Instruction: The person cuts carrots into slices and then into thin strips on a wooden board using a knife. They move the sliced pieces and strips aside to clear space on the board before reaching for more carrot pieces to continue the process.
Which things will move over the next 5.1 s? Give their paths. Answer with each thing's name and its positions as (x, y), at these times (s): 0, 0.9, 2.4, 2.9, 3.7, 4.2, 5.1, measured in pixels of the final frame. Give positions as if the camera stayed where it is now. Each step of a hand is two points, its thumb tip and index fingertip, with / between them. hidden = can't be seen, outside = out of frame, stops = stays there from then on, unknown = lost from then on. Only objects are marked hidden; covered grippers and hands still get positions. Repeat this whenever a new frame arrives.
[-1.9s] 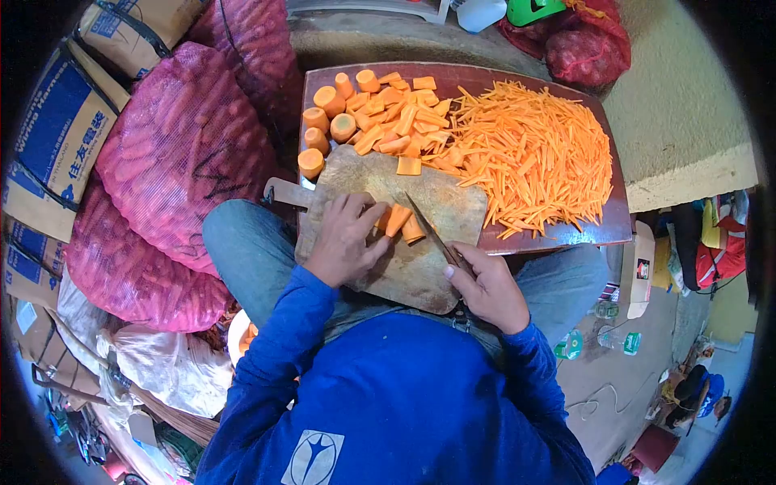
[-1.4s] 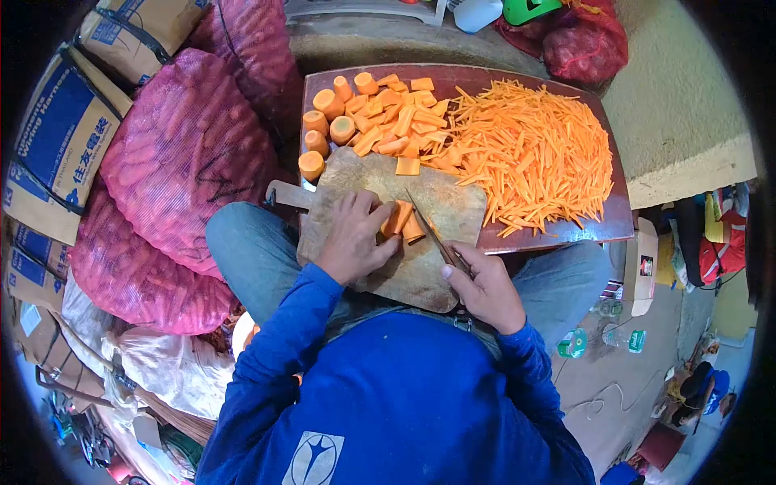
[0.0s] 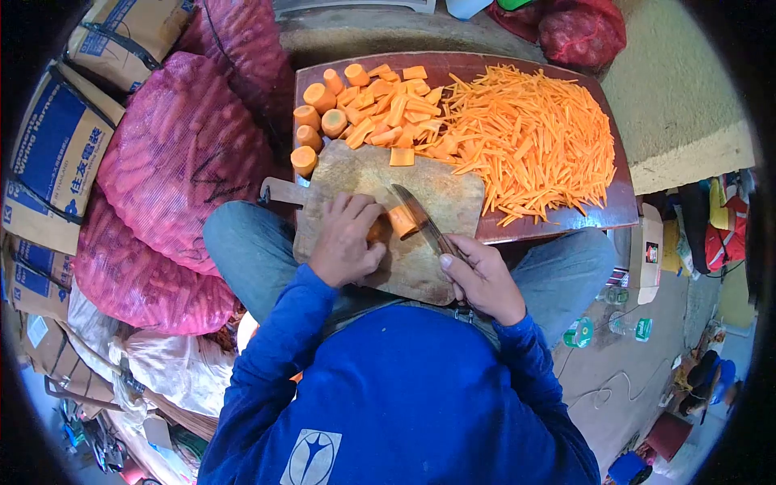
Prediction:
kitchen knife: (432, 230) (429, 239) (409, 228) (410, 236) (399, 231) (393, 234) (428, 225)
carrot piece: (376, 229) (337, 228) stops
left hand: (377, 241)/(380, 211) (406, 243)/(407, 226) (396, 243)/(401, 219) (391, 242)/(396, 221) (387, 245)/(390, 227) (385, 244)/(385, 226) (405, 239)/(406, 221)
right hand: (441, 257)/(433, 245) (445, 274)/(440, 249) (419, 266)/(420, 244) (425, 274)/(424, 253) (415, 267)/(414, 248) (406, 265)/(410, 245) (439, 255)/(436, 247)

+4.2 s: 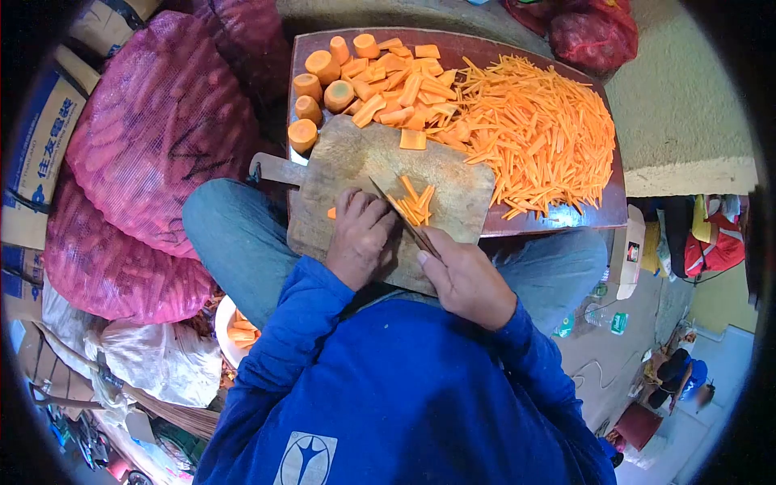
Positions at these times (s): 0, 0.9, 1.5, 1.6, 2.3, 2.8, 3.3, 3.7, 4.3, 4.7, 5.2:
kitchen knife: (407, 226) (442, 216) (444, 221) (438, 220) (445, 223) (430, 223) (430, 228) (436, 224) (439, 227) (465, 233) (423, 251)
carrot piece: (332, 213) (332, 213) (332, 213) (332, 213) (332, 213) (332, 213) (332, 213) (332, 213) (332, 213) (332, 213) (366, 211)
left hand: (391, 232)/(394, 214) (414, 229)/(418, 210) (409, 232)/(419, 211) (409, 232)/(418, 211) (408, 230)/(418, 208) (407, 227)/(419, 207) (406, 226)/(411, 212) (407, 220)/(408, 208) (406, 217)/(409, 201) (407, 212)/(410, 201) (378, 188)/(378, 175)
right hand: (421, 260)/(423, 238) (454, 250)/(448, 240) (459, 258)/(455, 244) (452, 255)/(450, 242) (461, 256)/(459, 250) (443, 261)/(445, 251) (443, 267)/(446, 252) (449, 259)/(452, 248) (454, 264)/(452, 252) (478, 276)/(474, 265) (444, 294)/(444, 284)

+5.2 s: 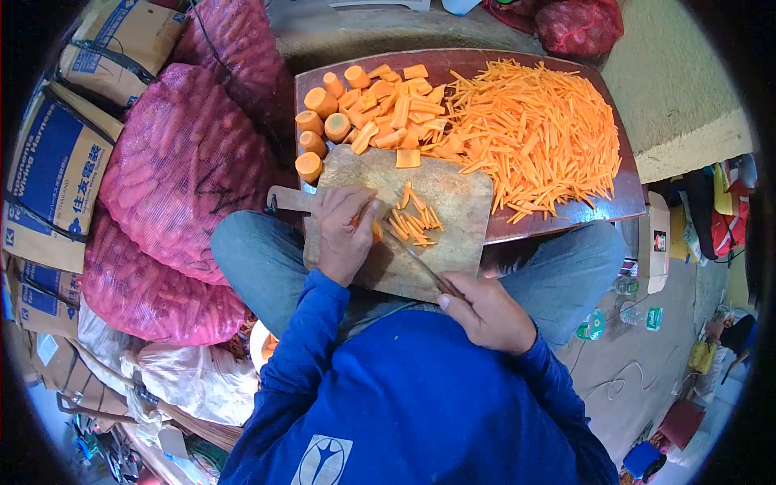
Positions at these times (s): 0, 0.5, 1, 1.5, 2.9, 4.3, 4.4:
kitchen knife: (418, 261) (487, 178) (484, 193) (490, 197) (476, 189) (458, 231) (462, 230)
carrot piece: (371, 229) (374, 233) (355, 229) stops
flat carrot slice: (407, 158) (407, 158) (407, 158) (411, 157) hidden (421, 199) (421, 202)
left hand: (377, 207)/(375, 195) (372, 212)/(367, 201) (406, 174)/(403, 157) (412, 169)/(408, 160) (413, 169)/(409, 161) (407, 216)/(408, 202) (409, 221)/(408, 210)
right hand: (441, 299)/(443, 290) (500, 206)/(500, 201) (496, 220)/(486, 213) (501, 217)/(497, 218) (498, 201)/(486, 207) (489, 263)/(481, 238) (493, 267)/(485, 240)

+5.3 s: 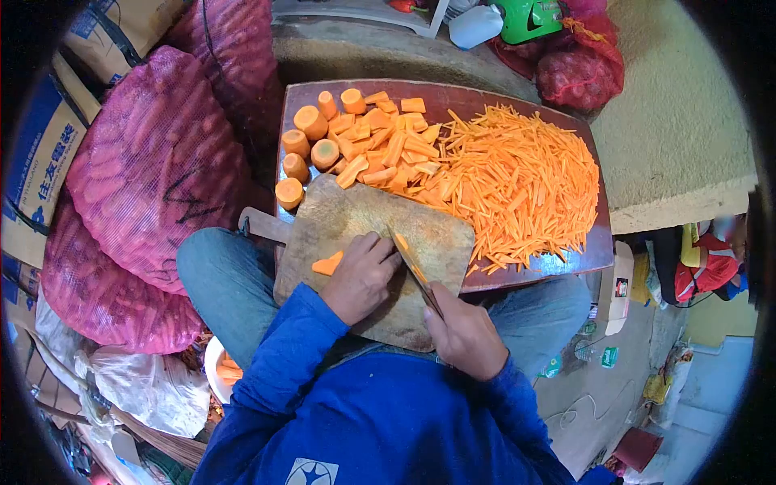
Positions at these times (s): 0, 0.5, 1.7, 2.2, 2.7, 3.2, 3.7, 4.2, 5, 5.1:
kitchen knife: (417, 272) (413, 277) (398, 265) (406, 282) (408, 284) (432, 294) (434, 300) (427, 298) (420, 290) (414, 287)
carrot piece: (327, 264) (327, 264) (327, 264) (351, 278) (360, 267) (394, 260) (398, 263) stops
left hand: (387, 281)/(397, 261) (384, 276)/(393, 258) (375, 277)/(387, 256) (344, 264)/(346, 245) (356, 290)/(356, 261) (388, 281)/(384, 248) (388, 276)/(387, 245) (393, 287)/(389, 259) (381, 291)/(395, 268) (379, 291)/(397, 266)
right hand: (430, 315)/(432, 297) (424, 312)/(425, 297) (410, 300)/(414, 280) (432, 315)/(430, 301) (423, 318)/(421, 297) (442, 328)/(442, 311) (445, 340)/(446, 319) (438, 336)/(440, 314) (435, 330)/(435, 300) (430, 332)/(429, 301)

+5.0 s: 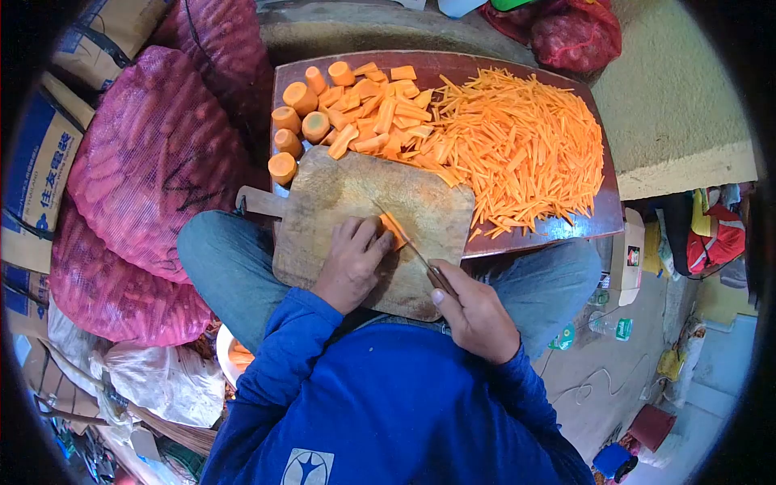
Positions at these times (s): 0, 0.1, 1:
kitchen knife: (417, 253) (411, 251) (404, 240)
right hand: (435, 295)/(434, 264) (430, 298)/(427, 265) (423, 281)/(421, 255)

